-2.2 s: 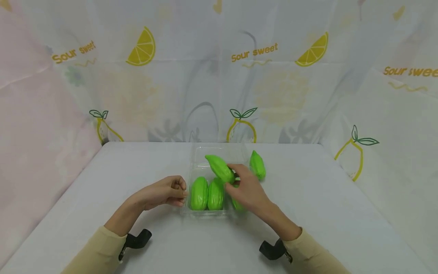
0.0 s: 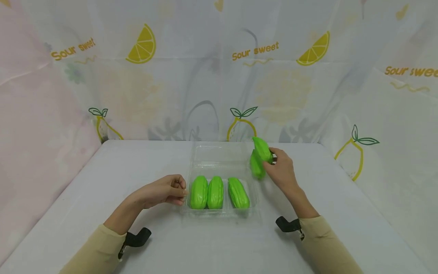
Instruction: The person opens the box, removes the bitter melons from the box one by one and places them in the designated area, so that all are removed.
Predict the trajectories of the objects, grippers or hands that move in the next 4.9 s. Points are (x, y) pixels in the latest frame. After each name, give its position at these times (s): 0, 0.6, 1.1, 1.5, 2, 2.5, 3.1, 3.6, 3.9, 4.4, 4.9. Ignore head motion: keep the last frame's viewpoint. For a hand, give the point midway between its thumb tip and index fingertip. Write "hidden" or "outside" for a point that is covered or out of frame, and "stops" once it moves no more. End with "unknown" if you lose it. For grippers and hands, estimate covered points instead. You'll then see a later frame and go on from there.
green bitter melon: (263, 151) (271, 156) (271, 160) stops
right hand: (264, 155) (272, 160) (272, 165) (271, 166) (271, 166) (272, 163) (268, 159) (257, 160) (248, 165) (238, 175) (231, 187)

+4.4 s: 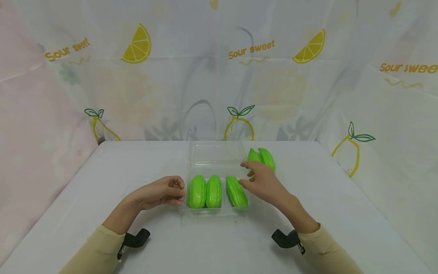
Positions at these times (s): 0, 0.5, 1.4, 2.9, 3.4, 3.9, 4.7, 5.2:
green bitter melon: (236, 192) (236, 192) (232, 191) (232, 178) (237, 171) (242, 166) (257, 154) (266, 151)
right hand: (236, 174) (229, 186) (226, 193) (231, 179) (235, 172) (241, 166) (257, 154) (265, 152)

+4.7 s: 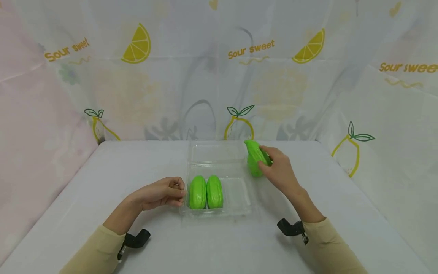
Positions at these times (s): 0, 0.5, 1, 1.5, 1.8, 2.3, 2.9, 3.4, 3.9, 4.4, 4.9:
green bitter melon: (257, 154) (265, 151) (274, 151) (280, 154) (281, 159) (280, 161) stops
right hand: (257, 154) (264, 152) (273, 152) (280, 153) (280, 157) (280, 161) (279, 162) (280, 160) (277, 155) (264, 156) (244, 164)

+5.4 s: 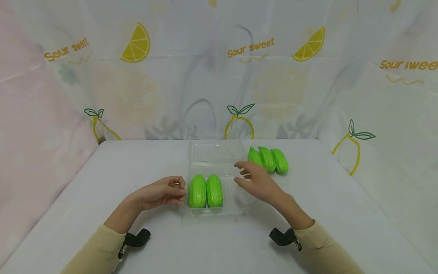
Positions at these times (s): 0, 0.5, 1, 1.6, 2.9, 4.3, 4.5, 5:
green bitter melon: (214, 190) (214, 190) (214, 190) (214, 190) (217, 191) (228, 177) (232, 175) (238, 167)
right hand: (230, 173) (222, 180) (212, 187) (206, 191) (213, 191) (225, 177) (228, 174) (235, 168)

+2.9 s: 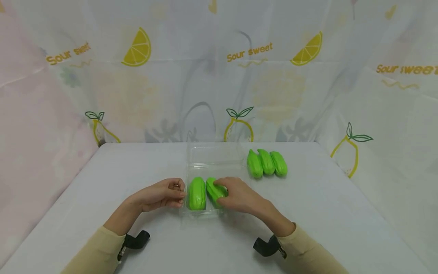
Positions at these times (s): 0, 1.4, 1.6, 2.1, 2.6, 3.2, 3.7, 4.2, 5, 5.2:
green bitter melon: (216, 193) (228, 179) (231, 176) (238, 169) (244, 164) (255, 154) (269, 149) (279, 149) (289, 152) (291, 154)
right hand: (213, 193) (225, 179) (228, 176) (235, 170) (242, 164) (254, 155) (268, 150) (279, 149) (290, 152) (291, 154)

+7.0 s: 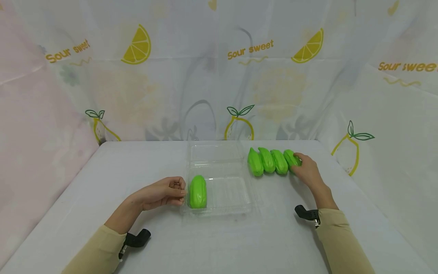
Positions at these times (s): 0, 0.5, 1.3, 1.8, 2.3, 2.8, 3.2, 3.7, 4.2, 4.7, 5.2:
right hand: (291, 161) (291, 161) (292, 157) (284, 152) (274, 149) (262, 153) (250, 159) (235, 168) (220, 175) (210, 184) (202, 190)

